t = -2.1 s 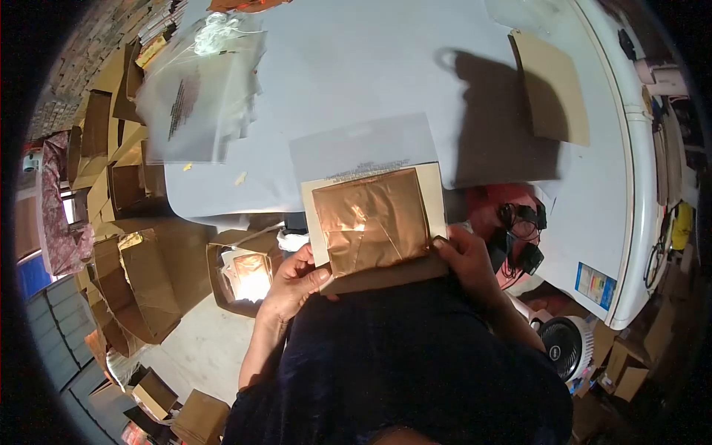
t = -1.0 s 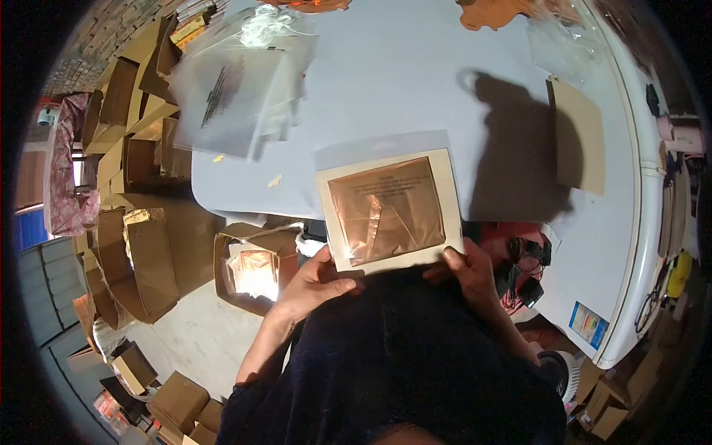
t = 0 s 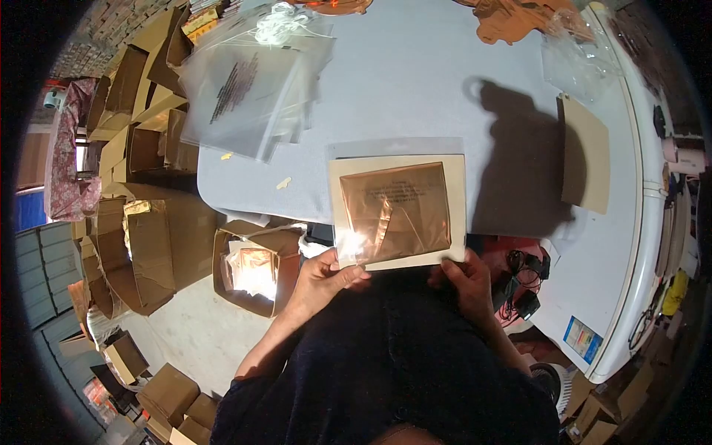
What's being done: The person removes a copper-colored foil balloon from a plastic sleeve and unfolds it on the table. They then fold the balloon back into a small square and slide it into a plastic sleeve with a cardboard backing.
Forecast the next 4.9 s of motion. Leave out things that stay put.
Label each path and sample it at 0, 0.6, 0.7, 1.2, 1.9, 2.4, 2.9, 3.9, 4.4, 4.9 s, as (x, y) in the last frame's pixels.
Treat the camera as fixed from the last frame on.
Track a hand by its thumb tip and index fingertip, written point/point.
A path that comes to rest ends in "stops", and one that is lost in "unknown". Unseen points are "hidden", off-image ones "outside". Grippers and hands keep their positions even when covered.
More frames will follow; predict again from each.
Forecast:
clear sleeve with cardboard and folded copper balloon: (396, 209) (396, 218) (395, 218) (395, 219) (395, 218) (394, 219) (393, 220) (417, 149) (419, 142) (421, 137)
left hand: (357, 270)/(362, 258) (354, 275)/(354, 259) (355, 274)/(355, 260) (353, 273)/(359, 261) (356, 277)/(353, 257) (355, 278)/(351, 261) (355, 281)/(357, 261) (350, 199)/(332, 167) (407, 195)/(420, 176) (404, 189)/(427, 170)
right hand: (445, 261)/(440, 258) (447, 268)/(448, 258) (446, 267)/(449, 257) (442, 271)/(447, 258) (442, 275)/(450, 253) (441, 274)/(449, 255) (444, 267)/(446, 262) (482, 202)/(499, 181) (402, 241)/(410, 210) (407, 239)/(412, 212)

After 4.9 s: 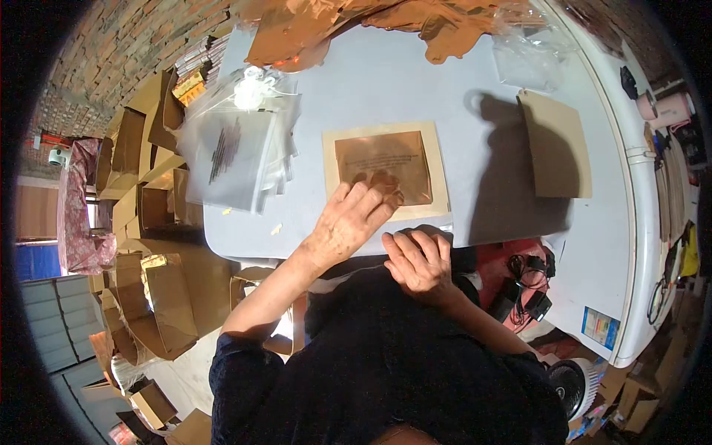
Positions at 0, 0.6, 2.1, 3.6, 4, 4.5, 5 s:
thin clear adhesive backing strip: hidden hidden hidden hidden (437, 221) (448, 212) hidden
left hand: (376, 219)/(393, 199) (402, 178)/(413, 150) (412, 196)/(420, 159) (414, 194)/(418, 155) stops
right hand: (391, 263)/(388, 238) (389, 260)/(387, 238) (448, 247)/(447, 229) (533, 47)/(532, 42) (448, 238)/(451, 233) (455, 231)/(456, 229) (434, 227)/(442, 211)

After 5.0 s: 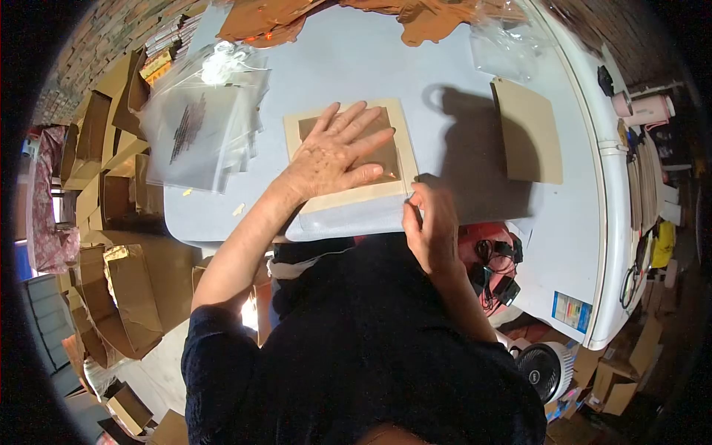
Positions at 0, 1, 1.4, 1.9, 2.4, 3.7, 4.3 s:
right hand: (404, 206)/(413, 189) (408, 193)/(412, 182) (433, 228)/(425, 212) (437, 224)/(429, 210) (434, 215)/(430, 207) (356, 355)/(356, 352) (412, 229)/(418, 206)

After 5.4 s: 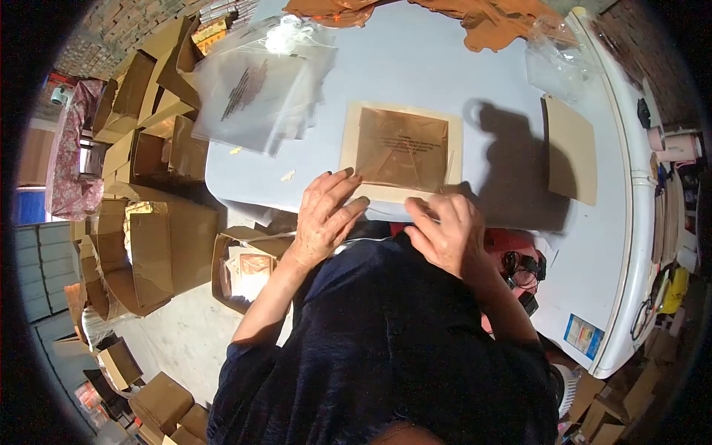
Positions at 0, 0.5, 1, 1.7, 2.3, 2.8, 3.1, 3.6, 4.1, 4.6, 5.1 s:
clear sleeve with cardboard and folded copper balloon: (402, 152) (401, 152) (401, 152) (402, 155) (402, 159) (401, 159) (400, 161) (398, 160) (384, 175) (394, 194) (218, 238)
left hand: (358, 214)/(363, 202) (360, 216)/(364, 205) (360, 217)/(362, 207) (359, 216)/(362, 204) (358, 218)/(362, 206) (359, 201)/(357, 196) (357, 200)/(358, 191) (362, 201)/(363, 176) (350, 216)/(355, 218) (353, 236)/(366, 236) (209, 288)/(215, 278)
right hand: (417, 233)/(414, 207) (390, 229)/(382, 197) (365, 225)/(365, 181) (411, 247)/(408, 219) (450, 220)/(455, 213) (452, 210)/(459, 204) (453, 208)/(458, 200) (463, 204)/(461, 187) (455, 194)/(453, 182) (421, 248)/(421, 246) (456, 147)/(448, 148)

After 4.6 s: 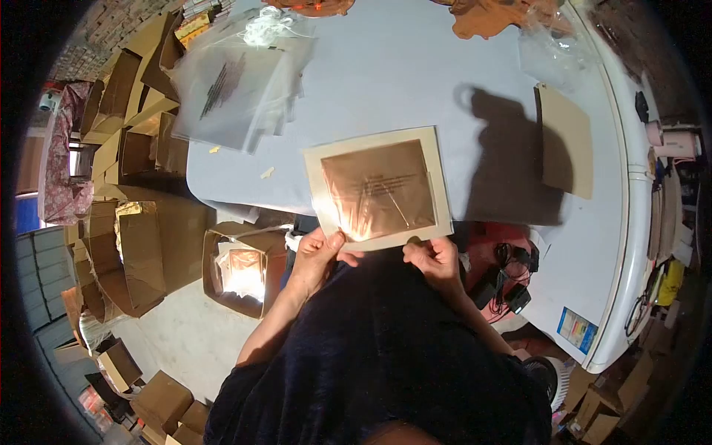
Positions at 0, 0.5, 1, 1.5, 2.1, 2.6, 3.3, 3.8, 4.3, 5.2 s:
clear sleeve with cardboard and folded copper balloon: (378, 189) (203, 238) (202, 280) (217, 263) stops
copper foil number four balloon: hidden outside outside outside (407, 108) (406, 109) (402, 111) (397, 121) stops
left hand: (337, 234)/(350, 233) (198, 288)/(203, 277) (199, 302)/(207, 294) (203, 278)/(206, 278) (379, 150)/(382, 105) (408, 159)/(405, 114) (409, 166)/(396, 114) (316, 60)/(303, 24) outside outside
right hand: (407, 245)/(407, 242) (442, 140)/(433, 141) outside outside (427, 219)/(428, 186) (468, 177)/(485, 149) (465, 67)/(475, 62) outside outside outside

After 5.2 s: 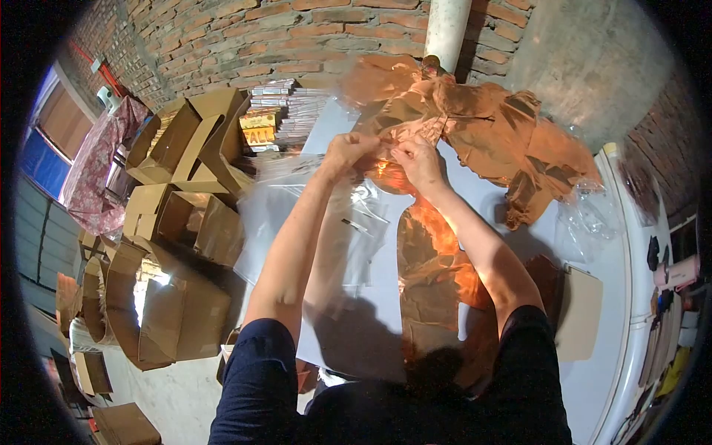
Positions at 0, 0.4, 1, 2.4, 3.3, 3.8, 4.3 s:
long copper foil balloon: (398, 122) (397, 121) (393, 118) (471, 255) (481, 318) (481, 322) (473, 325)
left hand: (376, 143)/(372, 148) (377, 149)/(376, 151) (379, 118)/(374, 115) (383, 344)/(382, 334) (422, 403)/(432, 399) (401, 396)/(410, 381) (400, 395)/(412, 378)
right hand: (392, 153)/(396, 152) (394, 151)/(395, 143) (403, 167)/(403, 161) (530, 206)/(505, 229) (531, 236)/(533, 231) (521, 228)/(525, 214) (518, 230)/(521, 216)

